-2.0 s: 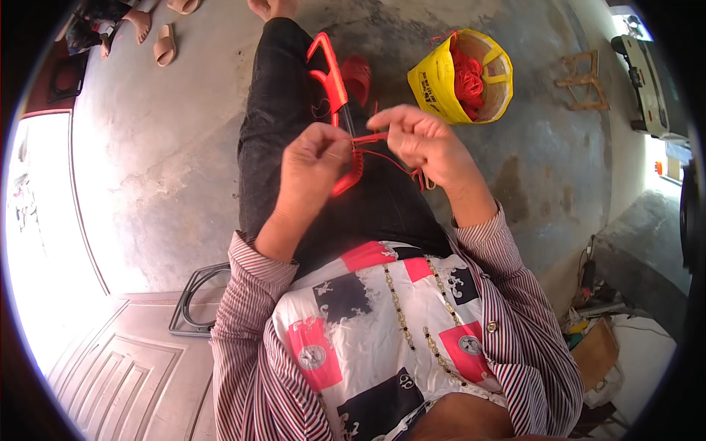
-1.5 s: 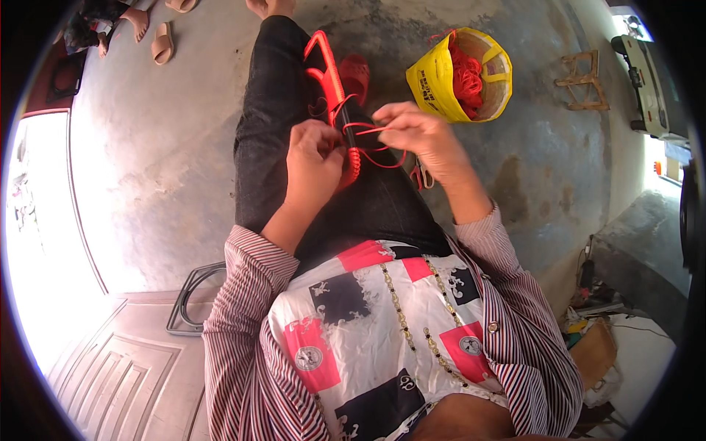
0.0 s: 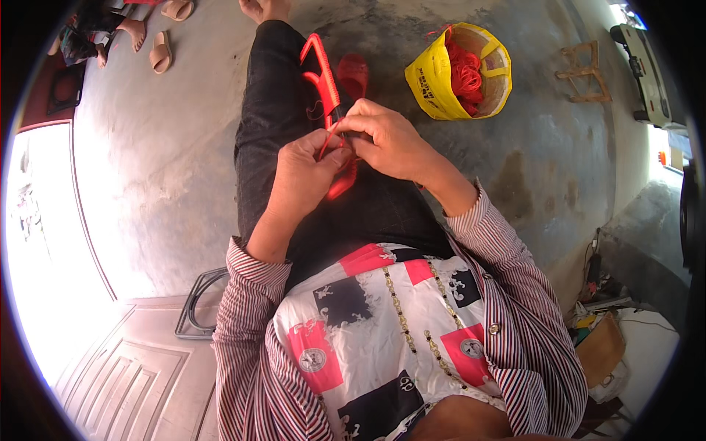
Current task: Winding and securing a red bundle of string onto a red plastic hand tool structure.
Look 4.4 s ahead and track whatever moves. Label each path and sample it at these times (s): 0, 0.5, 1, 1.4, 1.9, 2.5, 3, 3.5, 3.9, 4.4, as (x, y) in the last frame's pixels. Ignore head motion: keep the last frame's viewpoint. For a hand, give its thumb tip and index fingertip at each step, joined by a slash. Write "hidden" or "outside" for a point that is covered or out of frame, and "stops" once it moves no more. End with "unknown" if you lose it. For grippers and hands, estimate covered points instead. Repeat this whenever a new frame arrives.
red cord-wrapped metal frame: (334, 112) (336, 110) (336, 109) (333, 110) (335, 110) (325, 92) (337, 110) stops
length of red string: (330, 137) (451, 118) (446, 152) (365, 120) (372, 124) (454, 171) (345, 156) (354, 132) (471, 132) (379, 152)
left hand: (343, 147)/(342, 152) (340, 126)/(331, 115) (334, 130)/(318, 107) (333, 136)/(338, 139) (331, 151)/(328, 133) (349, 150)/(352, 103) (344, 149)/(343, 150) (337, 141)/(337, 141) (344, 138)/(331, 121) (367, 148)/(375, 140)
right hand: (349, 144)/(343, 135) (601, 93)/(596, 98) (513, 125)/(507, 123) (398, 113)/(388, 113) (395, 133)/(394, 132) (603, 237)/(581, 218) (355, 158)/(361, 156) (361, 126)/(358, 125) (593, 124)/(583, 125) (392, 153)/(388, 155)

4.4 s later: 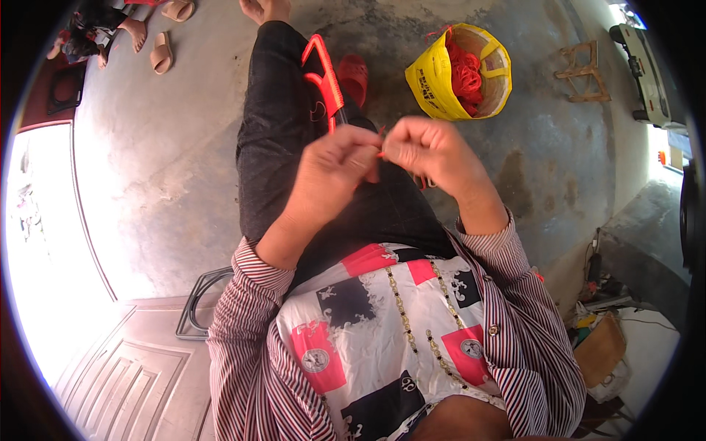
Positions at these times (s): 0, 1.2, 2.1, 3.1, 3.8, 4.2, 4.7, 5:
red cord-wrapped metal frame: (336, 108) (336, 103) (336, 108) (339, 110) (340, 112) (332, 92) (338, 113) (337, 112)
length of red string: (381, 152) (416, 157) (340, 122) (368, 147) (387, 150) (399, 155) (345, 128) (345, 139)
left hand: (369, 149)/(376, 140) (333, 147)/(331, 102) (342, 136)/(341, 137) (349, 149)/(357, 148) (338, 136)/(336, 121) (346, 146)/(345, 97) (342, 147)/(342, 148) (336, 144)/(336, 144)
right hand: (394, 153)/(390, 155) (508, 179)/(487, 191) (346, 141)/(341, 131) (386, 142)/(378, 153) (425, 133)/(430, 149) (453, 156)/(458, 181) (352, 160)/(359, 157) (359, 142)/(354, 133)

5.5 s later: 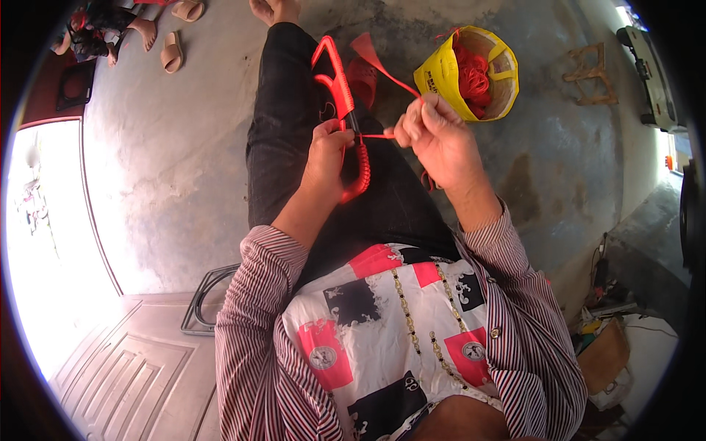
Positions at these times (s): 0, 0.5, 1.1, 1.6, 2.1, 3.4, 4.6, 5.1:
length of red string: (383, 136) (373, 156) (365, 136) (389, 154) (354, 142) (384, 151) (356, 135) (372, 145)
left hand: (348, 130)/(345, 121) (364, 160)/(377, 144) (339, 154)/(340, 137) (350, 143)/(337, 105) (348, 149)/(347, 148) (347, 131)/(349, 127) (344, 136)/(352, 143) (348, 139)/(354, 126)
right hand: (429, 105)/(422, 117) (383, 161)/(380, 168) (375, 145)/(379, 146) (434, 156)/(434, 167) (359, 156)/(361, 151) (415, 113)/(412, 123) (360, 138)/(354, 129) (397, 125)/(395, 127)

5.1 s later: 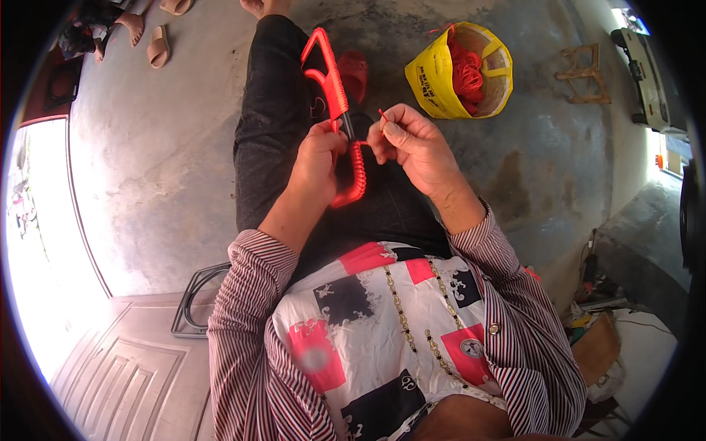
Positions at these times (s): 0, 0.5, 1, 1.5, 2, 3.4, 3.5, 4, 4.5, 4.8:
red cord-wrapped metal frame: (341, 111) (342, 109) (344, 97) (338, 95) (339, 93) (347, 93) (347, 92) (355, 83) (367, 77) (367, 77)
length of red string: (365, 143) (358, 140) (353, 137) (364, 134) (359, 125) (358, 122) (357, 121) (374, 128) (379, 134) (379, 134)
left hand: (339, 136)/(345, 123) (340, 109)/(350, 121) (343, 97)/(349, 108) (335, 133)/(340, 138) (338, 139)/(343, 131) (348, 126)/(341, 135) (348, 125)/(342, 133) (330, 126)/(339, 123) (243, 137)/(253, 134) (251, 139)/(258, 135)
right hand: (391, 123)/(389, 125) (348, 130)/(351, 148) (350, 150)/(359, 154) (392, 125)/(390, 115) (367, 128)/(366, 126) (355, 131)/(355, 129) (357, 130)/(357, 126) (382, 134)/(380, 137) (454, 97)/(455, 92) (436, 88)/(439, 87)

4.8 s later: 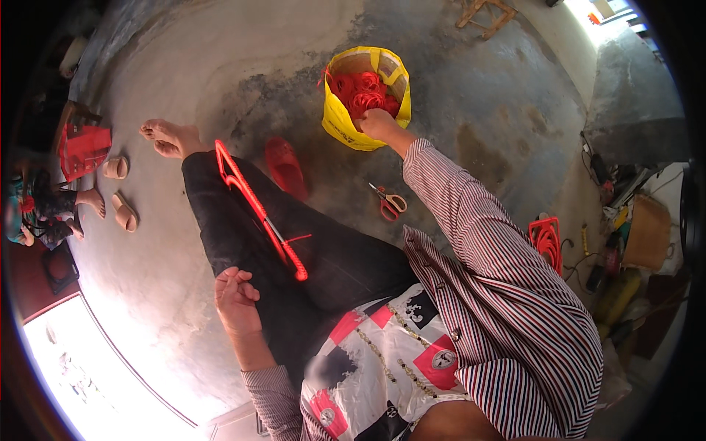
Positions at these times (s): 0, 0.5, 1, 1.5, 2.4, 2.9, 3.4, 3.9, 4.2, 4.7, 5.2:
bundle of red string: hidden (362, 111) (429, 94) (322, 259) (237, 322) (240, 314) (238, 313) (239, 310) (239, 313) (235, 322) (230, 343)
left hand: (229, 276)/(233, 270) (229, 276)/(232, 270) (242, 270)/(240, 262) (349, 265)/(318, 227) (230, 306)/(224, 308) (233, 295)/(232, 298) (233, 294)/(232, 298) (231, 291)/(231, 293) (232, 293)/(230, 296) (229, 303)/(229, 305) (229, 325)/(227, 325)
right hand: (357, 124)/(360, 120) (357, 125)/(363, 111) (460, 113)/(449, 96) (351, 228)/(327, 235) (293, 212)/(290, 204) (277, 226)/(271, 213) (286, 210)/(283, 209) (290, 243)/(287, 236) (286, 235)/(284, 228) (329, 168)/(333, 172) (333, 178)/(339, 180)

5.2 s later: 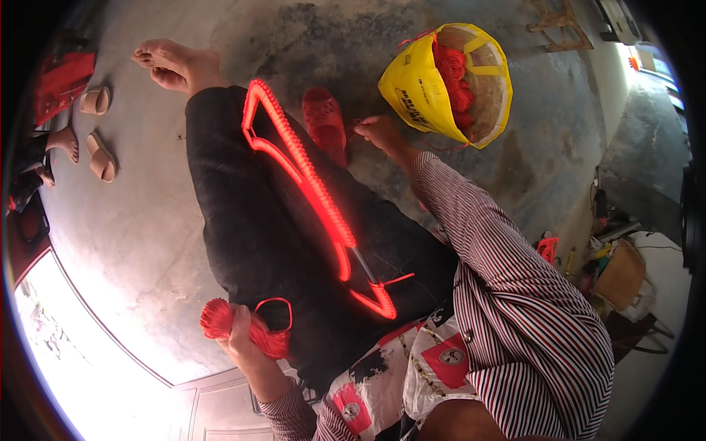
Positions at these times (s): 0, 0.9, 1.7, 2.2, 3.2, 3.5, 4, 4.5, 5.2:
bundle of red string: (246, 330) (241, 311) (236, 311) (240, 315) (226, 298) (224, 298) (239, 320) (237, 324) (290, 282)
left hand: (243, 310)/(240, 309) (231, 287)/(239, 300) (227, 289)/(233, 300) (232, 291)/(238, 302) (216, 272)/(224, 278) (214, 273)/(219, 287) (230, 296)/(235, 300) (230, 297)/(231, 296) (308, 275)/(275, 250)
right hand: (354, 130)/(358, 131) (459, 179)/(457, 184) (411, 164)/(412, 173) (417, 160)/(417, 166) (515, 273)/(510, 273) (479, 199)/(476, 204) (349, 144)/(350, 143) (359, 131)/(362, 126) (360, 209)/(355, 199)

